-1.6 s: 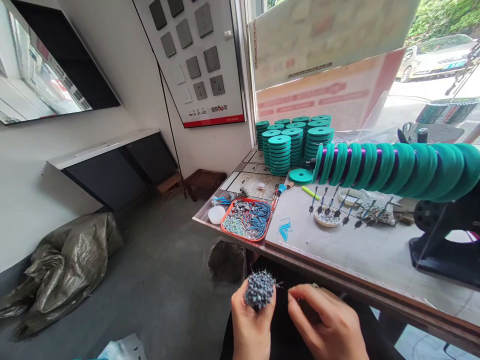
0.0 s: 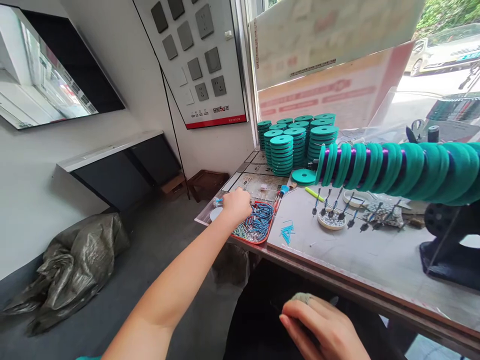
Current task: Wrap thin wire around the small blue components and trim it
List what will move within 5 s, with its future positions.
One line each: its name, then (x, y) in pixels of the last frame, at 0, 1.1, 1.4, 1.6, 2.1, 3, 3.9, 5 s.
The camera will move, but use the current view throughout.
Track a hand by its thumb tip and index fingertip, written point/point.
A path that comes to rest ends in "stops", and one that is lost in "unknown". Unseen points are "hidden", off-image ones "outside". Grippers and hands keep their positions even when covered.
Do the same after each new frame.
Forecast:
bundle of gray beads on wires: hidden (236, 210) (236, 210) (236, 210) (236, 210) (236, 210) (236, 210) (243, 194)
bundle of small light blue components: hidden (264, 283) (263, 283) (261, 283) (274, 301) (279, 304) (265, 296) hidden
thin wire line: (277, 311) (294, 297) (292, 297) (290, 298) (291, 302) (295, 308) (289, 308) hidden
left hand: (251, 203)/(247, 197) (295, 302)/(283, 296) (293, 300)/(282, 294) (290, 298)/(280, 294) (275, 298)/(284, 306) (277, 303)/(287, 312) (292, 309)/(284, 321) (248, 183)/(246, 184)
right hand: (285, 316)/(286, 325) (304, 297)/(298, 313) (300, 296)/(296, 314) (297, 301)/(295, 315) (297, 304)/(296, 323) (298, 308)/(303, 331) (294, 312)/(291, 316) unknown

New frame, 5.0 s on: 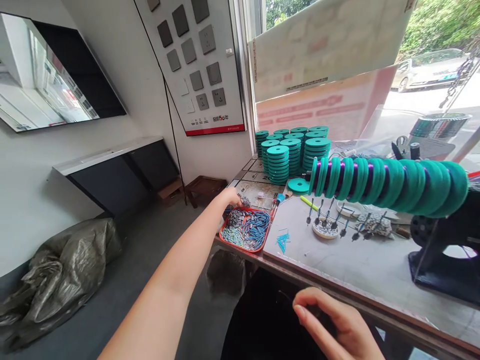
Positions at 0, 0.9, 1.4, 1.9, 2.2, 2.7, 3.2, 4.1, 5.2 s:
bundle of gray beads on wires: (241, 202) (253, 289) (254, 294) (256, 296) (255, 296) (254, 297) (253, 307) hidden (238, 219)
bundle of small light blue components: hidden hidden hidden hidden hidden hidden hidden (240, 213) (267, 301)
thin wire line: hidden (283, 305) (282, 310) (283, 308) (285, 306) (286, 304) (287, 305) hidden (283, 320)
left hand: (247, 191)/(245, 192) (271, 289)/(265, 293) (273, 297)/(267, 298) (276, 298)/(269, 300) (275, 298)/(269, 302) (274, 295)/(266, 294) (275, 296)/(264, 296) (244, 205)/(242, 207) (282, 303)/(272, 313)

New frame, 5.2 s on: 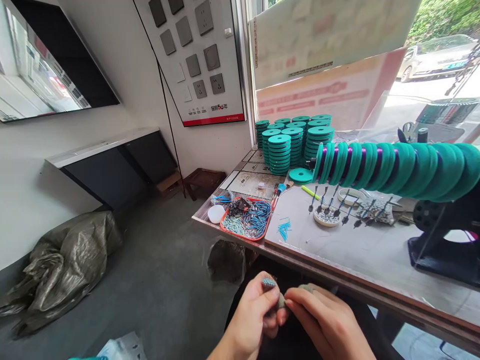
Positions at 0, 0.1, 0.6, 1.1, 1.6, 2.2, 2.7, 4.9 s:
bundle of small light blue components: (269, 285) (269, 285) (269, 284) (268, 285) (262, 285) (272, 286) (256, 271) (326, 311)
thin wire line: (284, 302) (284, 302) (284, 302) (286, 296) (285, 296) (286, 296) (277, 290) hidden
left hand: (283, 286)/(273, 296) (284, 290)/(274, 297) (283, 289)/(276, 298) (282, 293)/(275, 299) (283, 290)/(278, 298) (284, 287)/(281, 310) (268, 270)/(275, 285) (366, 334)/(346, 329)
right hand: (293, 303)/(287, 308) (294, 304)/(287, 308) (296, 299)/(288, 305) (297, 296)/(290, 300) (296, 298)/(290, 289) (290, 298)/(293, 314) (284, 302)/(279, 286) (418, 262)/(402, 260)

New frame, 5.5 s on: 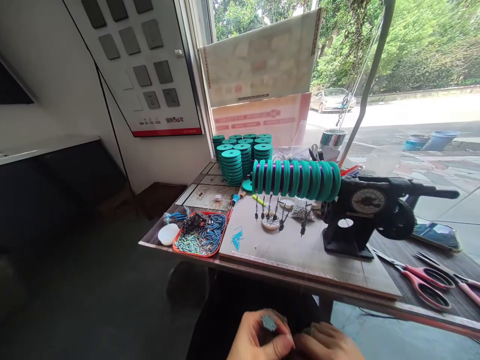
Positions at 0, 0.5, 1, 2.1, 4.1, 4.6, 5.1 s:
bundle of small light blue components: (268, 324) (243, 323) (221, 322) (229, 321) (221, 311) (223, 323) (215, 312)
thin wire line: hidden hidden (242, 337) (245, 318) (241, 318) stops

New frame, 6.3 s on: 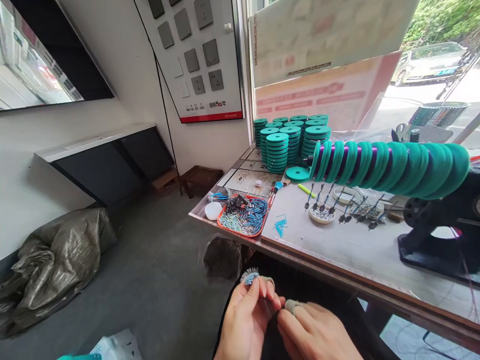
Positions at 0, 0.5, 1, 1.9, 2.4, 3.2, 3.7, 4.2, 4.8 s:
bundle of small light blue components: (251, 278) (253, 277) (254, 280) (255, 283) (255, 282) (264, 295) (201, 235) (218, 253) (239, 275)
left hand: (263, 280)/(267, 300) (268, 278)/(260, 292) (270, 280)/(264, 290) (269, 281)/(265, 295) (269, 281)/(263, 297) (282, 291)/(278, 305) (228, 233)/(237, 249) (248, 215)/(248, 212) (271, 286)/(259, 271)
right hand: (287, 314)/(287, 335) (298, 310)/(292, 313) (295, 306)/(292, 319) (294, 304)/(290, 314) (296, 307)/(291, 319) (296, 304)/(285, 291) unknown

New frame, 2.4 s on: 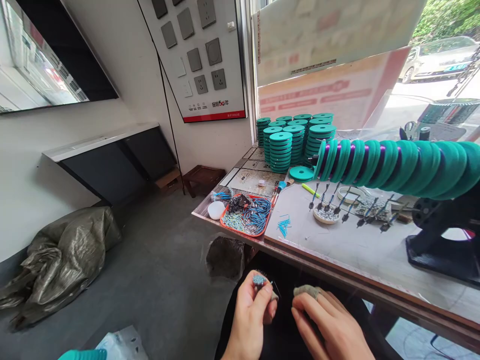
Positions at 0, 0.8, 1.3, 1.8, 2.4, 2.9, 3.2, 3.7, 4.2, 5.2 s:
bundle of small light blue components: (258, 281) (267, 294) (204, 233) (222, 252) (242, 274) (242, 276) (245, 282) (258, 293) (259, 281) hidden
tiny pale bead: hidden hidden hidden hidden (271, 283) (272, 285) (274, 287) (289, 302) hidden hidden
left hand: (273, 280)/(267, 297) (286, 291)/(282, 305) (232, 231)/(240, 248) (252, 214)/(251, 211) (275, 286)/(262, 270) (277, 286)/(262, 270) (277, 288)/(264, 272) (289, 304)/(283, 281) (285, 289)/(283, 308) unknown
right hand: (301, 307)/(296, 319) (300, 305)/(289, 291) unknown

